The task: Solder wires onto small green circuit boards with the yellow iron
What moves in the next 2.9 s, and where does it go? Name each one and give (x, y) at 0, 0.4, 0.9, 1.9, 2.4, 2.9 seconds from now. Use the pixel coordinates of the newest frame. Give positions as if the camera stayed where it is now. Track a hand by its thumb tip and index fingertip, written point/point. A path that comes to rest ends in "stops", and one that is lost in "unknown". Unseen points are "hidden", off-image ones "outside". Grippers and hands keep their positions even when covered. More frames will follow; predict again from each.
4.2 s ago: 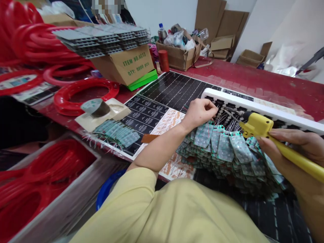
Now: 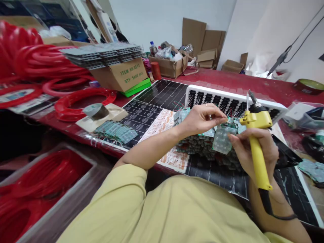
yellow soldering iron: (256, 137) (262, 141) (252, 141) (236, 140) (240, 127) (243, 116)
small green circuit board with wires: (223, 140) (230, 139) (223, 144) (208, 141) (200, 124) (201, 123)
left hand: (233, 121)/(224, 123) (241, 118)/(227, 121) (240, 128)/(226, 127) (220, 124)/(216, 129) (206, 102)/(207, 105) (206, 101)/(207, 104)
right hand: (229, 138)/(242, 138) (235, 140)/(249, 142) (229, 140)/(241, 142) (218, 146)/(225, 142) unknown

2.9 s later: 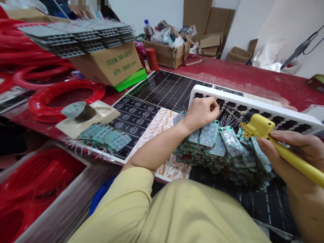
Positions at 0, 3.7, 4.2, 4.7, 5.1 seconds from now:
yellow soldering iron: (270, 137) (264, 164) (322, 186) (310, 185) (304, 182)
small green circuit board with wires: hidden (203, 157) (267, 161) (268, 165) (263, 163)
left hand: (216, 108)/(217, 111) (193, 149)/(193, 147) (255, 156)/(252, 135) (284, 150)/(253, 140) (259, 139)/(248, 142)
right hand: (256, 139)/(269, 134) (227, 176)/(247, 161) (273, 168)/(293, 173) (269, 170)/(286, 175) (265, 169)/(281, 173)

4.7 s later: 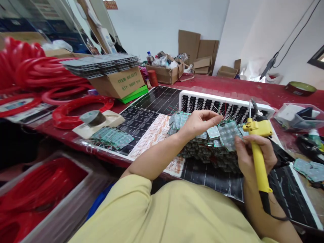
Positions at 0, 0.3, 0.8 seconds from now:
left hand: (230, 118)/(221, 121) (221, 117)/(217, 123) (204, 115)/(209, 119)

